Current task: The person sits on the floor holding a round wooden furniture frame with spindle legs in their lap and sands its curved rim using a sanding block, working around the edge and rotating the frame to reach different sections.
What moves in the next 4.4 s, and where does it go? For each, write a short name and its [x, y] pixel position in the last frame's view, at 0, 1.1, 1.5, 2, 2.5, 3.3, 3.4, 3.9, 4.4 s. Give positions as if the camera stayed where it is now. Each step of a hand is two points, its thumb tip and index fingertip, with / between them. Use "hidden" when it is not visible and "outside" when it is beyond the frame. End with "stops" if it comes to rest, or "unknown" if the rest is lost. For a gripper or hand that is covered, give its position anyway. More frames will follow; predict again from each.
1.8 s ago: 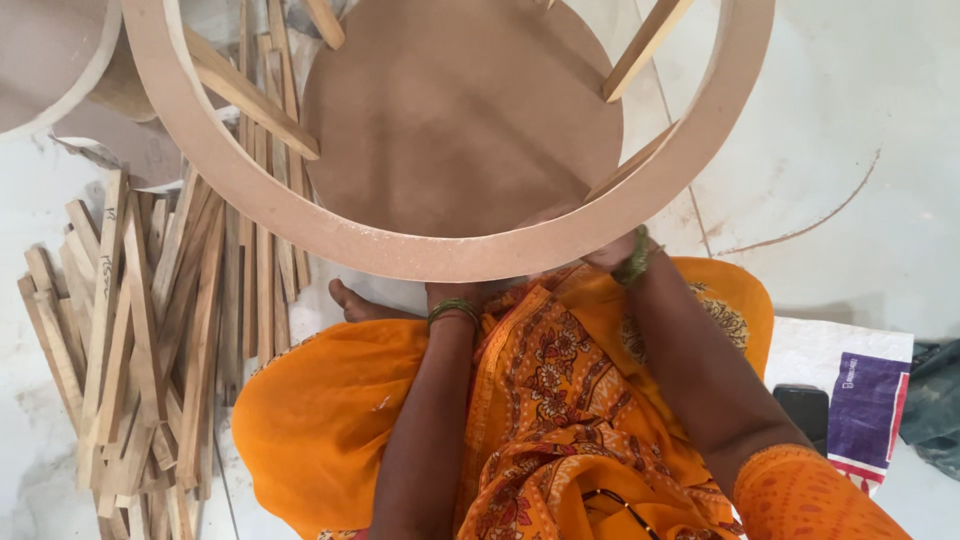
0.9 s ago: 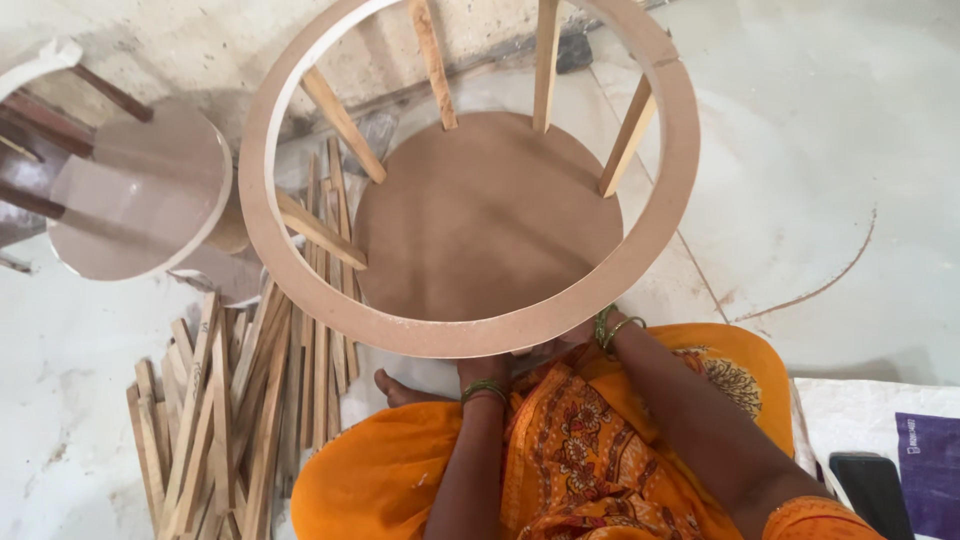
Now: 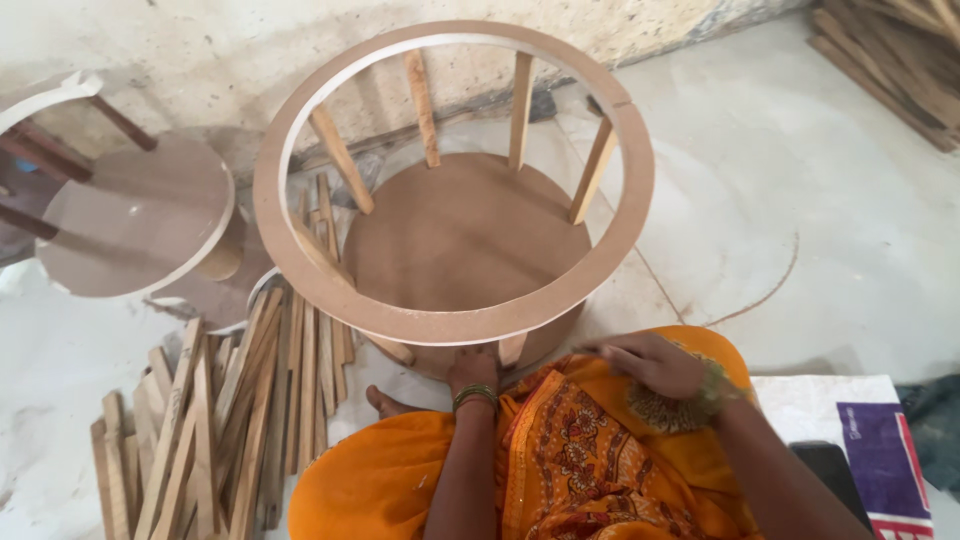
round wooden frame with spindles: [459, 207] [466, 204] [464, 203] [463, 205] [460, 206] [459, 208] [459, 209] [458, 208] [483, 193]
dark sandpaper piece: [588, 351] [606, 236] [594, 235] [601, 236] [612, 226] [629, 201] [631, 211] [629, 182] [582, 282]
left hand: [488, 356]/[488, 349] [537, 336]/[522, 319] [536, 338]/[519, 326] [535, 344]/[520, 335] [531, 347]/[516, 349] [529, 353]/[514, 362] [530, 354]/[514, 365] [521, 331]/[497, 305] [411, 312]/[377, 299]
right hand: [606, 349]/[587, 346] [604, 247]/[602, 223] [593, 243]/[586, 218] [596, 246]/[592, 221] [611, 236]/[604, 213] [626, 215]/[620, 191] [629, 224]/[626, 197] [613, 182]/[611, 188] [557, 284]/[586, 271]

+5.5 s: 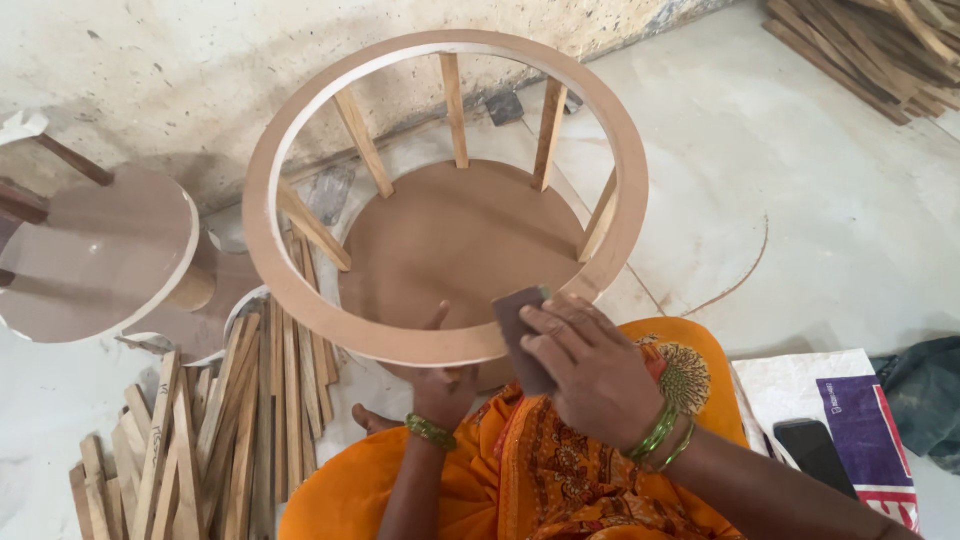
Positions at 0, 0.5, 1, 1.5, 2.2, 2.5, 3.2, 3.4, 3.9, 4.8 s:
dark sandpaper piece: [530, 339] [466, 400] [479, 418] [504, 425] [473, 427] [415, 419] [449, 429] [467, 437] [514, 417] [449, 402]
left hand: [470, 350]/[473, 335] [450, 356]/[434, 328] [443, 362]/[443, 339] [441, 354]/[426, 328] [456, 357]/[453, 334] [429, 363]/[451, 340] [458, 365]/[461, 341] [465, 363]/[457, 338] [461, 358]/[453, 342] [453, 361]/[446, 343]
right hand: [550, 373]/[527, 336] [474, 394]/[433, 339] [478, 415]/[438, 368] [511, 427]/[459, 387] [477, 424]/[420, 384] [422, 414]/[367, 375] [469, 435]/[401, 395] [481, 449]/[411, 397] [539, 440]/[458, 382] [469, 414]/[403, 362]

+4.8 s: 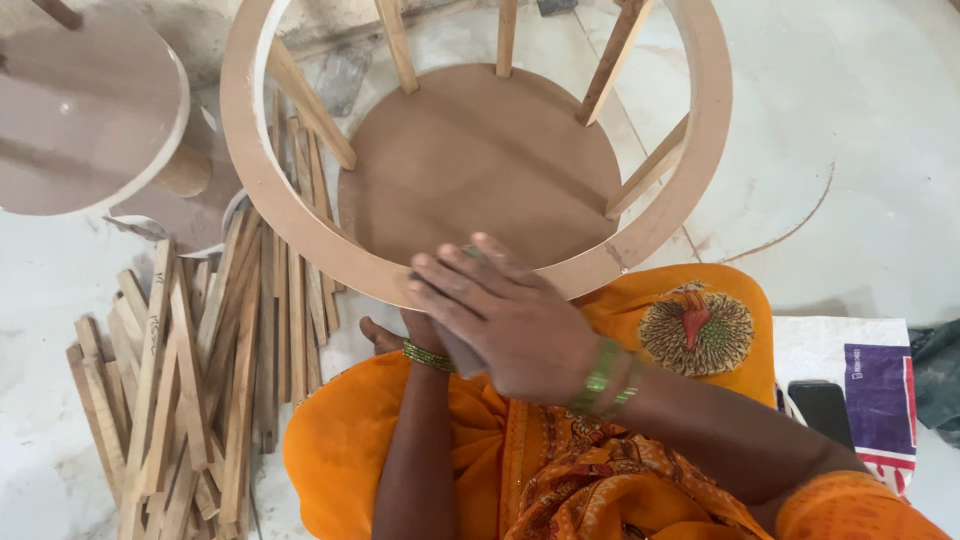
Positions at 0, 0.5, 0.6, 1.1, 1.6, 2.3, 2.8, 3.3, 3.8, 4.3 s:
dark sandpaper piece: [462, 327] [521, 348] [469, 338] [522, 358] [542, 361] [495, 362] [486, 352] [448, 342] [492, 333] [519, 324]
left hand: [463, 282]/[457, 263] [460, 283]/[456, 268] [423, 286]/[432, 266] [474, 278]/[469, 264] [472, 279]/[466, 264] [466, 278]/[456, 257] [418, 282]/[457, 271] [441, 287]/[441, 256] [465, 280]/[457, 262] [467, 276]/[459, 260]
right hand: [481, 341]/[416, 279] [533, 352]/[477, 293] [481, 340]/[423, 286] [539, 370]/[468, 310] [566, 386]/[489, 319] [515, 373]/[439, 318] [503, 363]/[432, 310] [467, 350]/[401, 292] [514, 362]/[454, 293] [541, 351]/[481, 279]

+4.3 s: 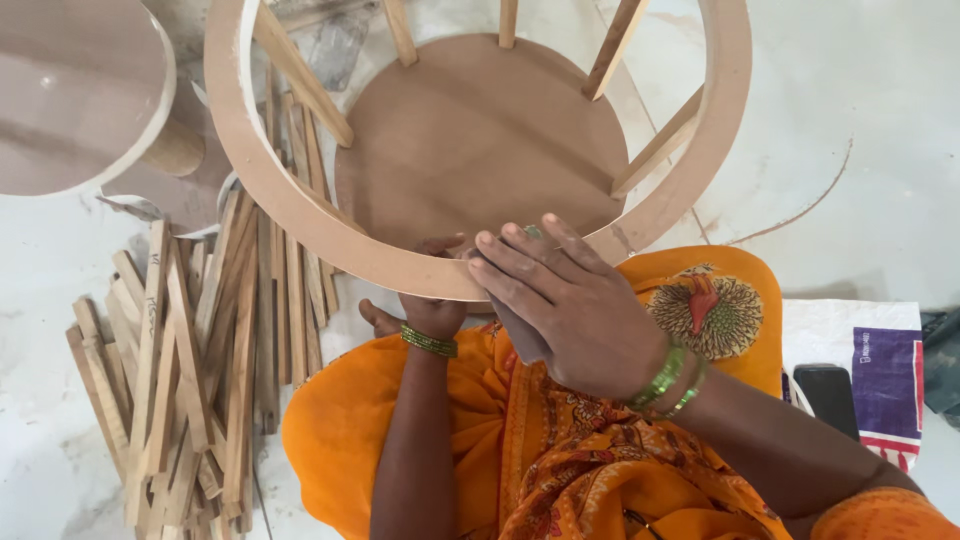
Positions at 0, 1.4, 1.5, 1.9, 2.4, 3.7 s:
round wooden frame with spindles: [480, 118] [478, 120] [478, 120] [480, 118] [482, 117] [497, 106]
dark sandpaper piece: [521, 309] [529, 314] [550, 334] [491, 316] [414, 317] [423, 313]
left hand: [468, 258]/[460, 242] [465, 258]/[458, 244] [468, 259]/[460, 244] [469, 260]/[457, 242] [445, 260]/[454, 240] [404, 262]/[413, 225]
right hand: [542, 336]/[481, 263] [542, 346]/[494, 266] [565, 360]/[509, 282] [506, 333]/[460, 266] [438, 323]/[382, 267] [441, 311]/[389, 250]

